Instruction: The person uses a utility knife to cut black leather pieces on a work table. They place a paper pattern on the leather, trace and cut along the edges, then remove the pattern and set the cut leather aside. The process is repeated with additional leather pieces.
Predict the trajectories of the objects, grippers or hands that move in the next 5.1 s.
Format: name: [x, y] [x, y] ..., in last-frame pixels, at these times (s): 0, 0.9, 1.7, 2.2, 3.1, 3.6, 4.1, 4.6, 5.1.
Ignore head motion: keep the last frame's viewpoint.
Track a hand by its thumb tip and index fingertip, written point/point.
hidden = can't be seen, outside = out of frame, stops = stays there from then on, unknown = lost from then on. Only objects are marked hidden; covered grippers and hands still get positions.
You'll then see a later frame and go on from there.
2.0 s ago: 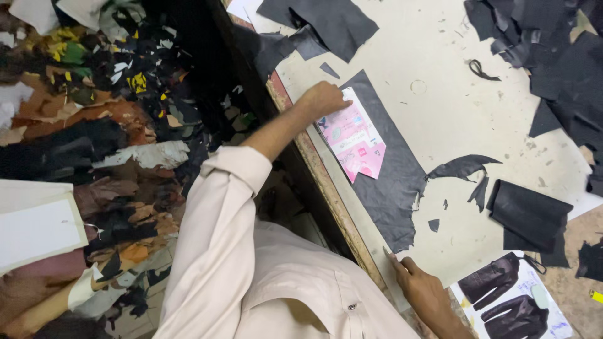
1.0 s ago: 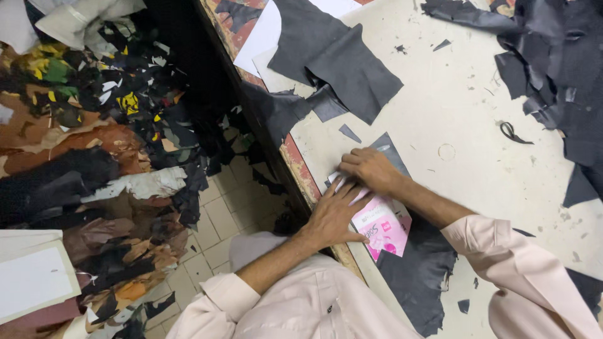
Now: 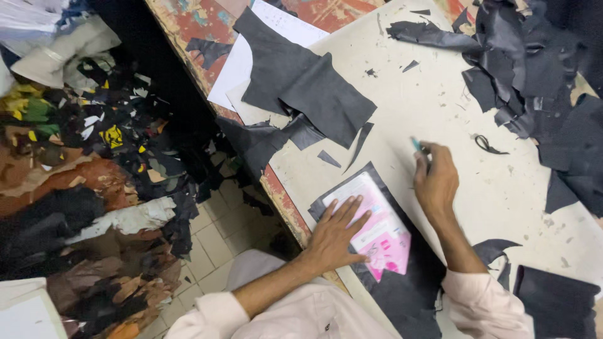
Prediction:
pink paper pattern: [371, 226] [371, 226] [371, 226] [371, 226] [371, 226] [485, 200] [485, 193] [359, 222] [359, 220]
teal utility knife: [419, 149] [418, 224] [335, 216] [336, 210] [370, 203] [497, 205] [512, 205] [395, 225] [392, 217]
shaped black leather panel: [301, 80] [286, 75] [295, 115] [297, 109] [299, 105] [295, 98] [293, 110] stops
left hand: [368, 261]/[369, 210] [319, 118]/[323, 103] [304, 194]/[319, 184] [305, 198]/[309, 187] [324, 195]/[346, 173] [323, 188]/[353, 166] [324, 188]/[354, 169] [320, 185]/[354, 163] [323, 186]/[354, 170]
right hand: [421, 154]/[424, 145] [409, 221]/[416, 209] [353, 222]/[332, 194] [355, 219]/[333, 191] [381, 210]/[379, 188] [455, 208]/[506, 202] [491, 210]/[530, 203] [386, 226]/[382, 205] [387, 222]/[381, 198]

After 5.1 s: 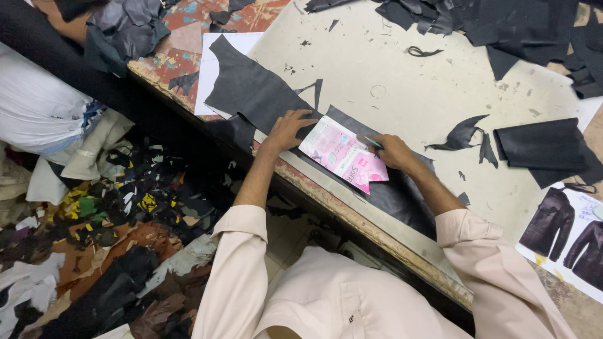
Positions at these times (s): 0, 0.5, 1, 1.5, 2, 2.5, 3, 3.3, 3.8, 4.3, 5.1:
teal utility knife: [371, 143] [370, 142] [368, 156] [448, 198] [391, 197] [389, 197] [386, 196] [390, 192] [328, 105] [374, 131] [448, 191]
left hand: [304, 142]/[321, 118] [312, 140]/[323, 114] [310, 148]/[327, 121] [317, 134]/[325, 121] [326, 151]/[323, 124] [338, 164]/[318, 126] [349, 172]/[323, 129] [352, 172]/[327, 129] [355, 173]/[330, 129] [349, 174]/[325, 128] [349, 170]/[324, 126]
right hand: [369, 148]/[356, 133] [365, 147]/[354, 132] [364, 162]/[355, 139] [444, 206]/[445, 193] [376, 198]/[385, 181] [377, 202]/[383, 183] [383, 208]/[388, 184] [389, 201]/[397, 182] [340, 119]/[339, 112] [342, 127]/[342, 119] [451, 209]/[450, 199]

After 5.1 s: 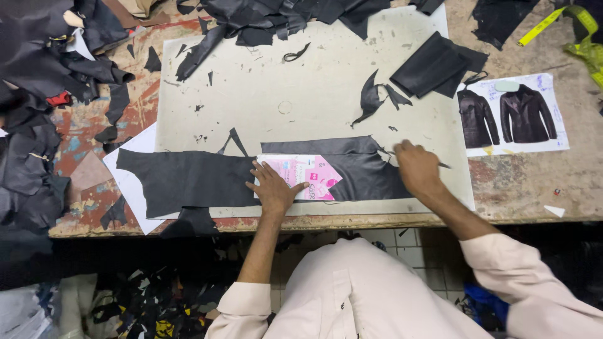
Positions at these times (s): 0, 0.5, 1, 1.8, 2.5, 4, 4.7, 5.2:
pink paper pattern: [300, 177] [302, 167] [309, 168] stops
teal utility knife: [391, 154] [388, 172] [426, 169] [493, 164] stops
long black leather piece: [351, 177] [351, 177] [333, 190] [463, 139] [569, 117] stops
shaped black leather panel: [188, 181] [188, 181] [188, 181] [188, 181] [188, 181] [198, 181] [250, 157] [404, 199]
folded black leather panel: [435, 66] [435, 66] [435, 66] [435, 66] [431, 66] [204, 181] [253, 155] [405, 197]
straight black leather strip: [316, 146] [316, 146] [316, 146] [316, 146] [409, 109] hidden hidden hidden
left hand: [308, 186]/[262, 164] [336, 177]/[322, 149] [381, 161]/[380, 151] [463, 110]/[457, 95] [446, 137]/[448, 123] [140, 155]/[127, 142] [195, 140]/[192, 138] [345, 227]/[363, 200]
right hand: [404, 161]/[398, 154] [385, 174]/[389, 163] [390, 209]/[391, 194] [433, 175]/[442, 140] [444, 60]/[461, 49] [256, 167]/[261, 150] [314, 160]/[316, 129] [409, 188]/[391, 177]

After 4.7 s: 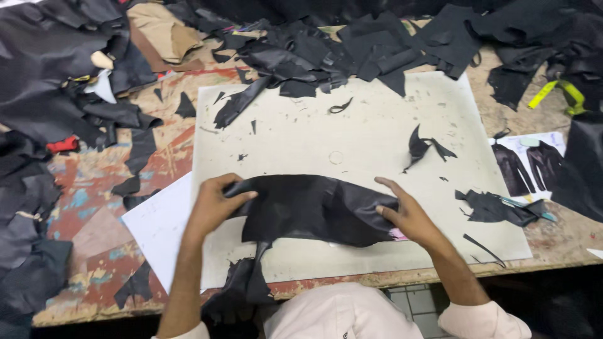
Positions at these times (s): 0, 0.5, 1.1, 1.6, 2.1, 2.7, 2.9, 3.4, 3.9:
shaped black leather panel: [316, 212] [511, 253] outside hidden hidden hidden hidden hidden hidden
folded black leather panel: [316, 209] [520, 247] outside hidden hidden hidden hidden hidden hidden
curved black leather scrap: [418, 147] [418, 147] [418, 147] [388, 103] hidden hidden hidden hidden hidden
jagged black leather offcut: [492, 207] [492, 207] [492, 207] [492, 207] [492, 207] [470, 211] [469, 210] [358, 218] [192, 256]
long ragged black leather scrap: [243, 282] [243, 282] [243, 282] [241, 239] [364, 205] [377, 194] [381, 196] [390, 180] [266, 230]
left hand: [254, 194]/[247, 192] [463, 288]/[488, 259] [416, 249]/[419, 242] [237, 261]/[220, 261] [346, 238]/[335, 225] [331, 252]/[342, 244] [340, 257]/[351, 251] [342, 221]/[350, 217] [201, 275]/[185, 253]
right hand: [378, 212]/[375, 181] [509, 242]/[483, 230] [559, 9]/outside [387, 100]/[383, 95] [494, 183]/[467, 153] [483, 223]/[490, 202] [476, 212]/[479, 204] [387, 229]/[376, 212] [319, 238]/[310, 218]

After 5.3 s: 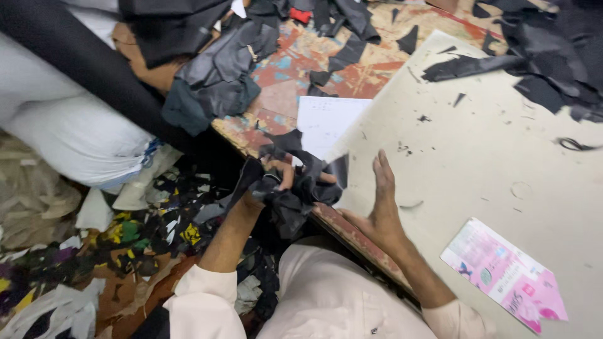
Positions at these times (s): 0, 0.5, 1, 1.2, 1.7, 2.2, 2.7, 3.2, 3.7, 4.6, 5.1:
pink paper pattern: [505, 275] [505, 275] [505, 275] [505, 275] [505, 275] [505, 275] [502, 282] [477, 267] outside outside outside
jagged black leather offcut: [287, 169] [327, 118] [326, 126] stops
long ragged black leather scrap: [303, 193] [400, 184] [396, 209] [411, 217] [420, 219] [420, 247] hidden hidden hidden hidden hidden
left hand: [276, 149]/[301, 151] [325, 101]/[322, 103] [365, 192]/[365, 160] [365, 193]/[360, 185] [406, 221]/[411, 192] [413, 183]/[409, 183] [353, 215]/[350, 203] [441, 278]/[463, 246] outside/[549, 315] outside unknown
right hand: [344, 209]/[369, 166] [434, 202]/[435, 197] [451, 249]/[457, 241] [479, 254]/[480, 255] [467, 268]/[474, 263] [437, 298]/[433, 300] outside/[525, 336] [489, 307]/[535, 286] outside outside outside

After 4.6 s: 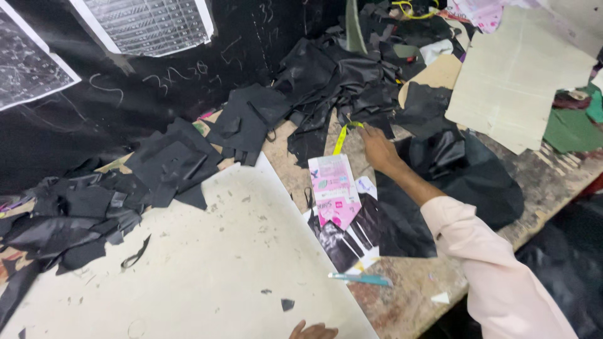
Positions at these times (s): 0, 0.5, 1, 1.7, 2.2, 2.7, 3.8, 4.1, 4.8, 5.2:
large irregular black leather piece: hidden [359, 70] outside [238, 200] [224, 209] [205, 247] outside outside outside outside
right hand: [364, 143]/[356, 121] [359, 76]/[349, 58] outside [237, 146]/[216, 128] [243, 225]/[236, 191] [321, 180]/[299, 181] [253, 317]/[252, 303] outside outside/[210, 329] outside

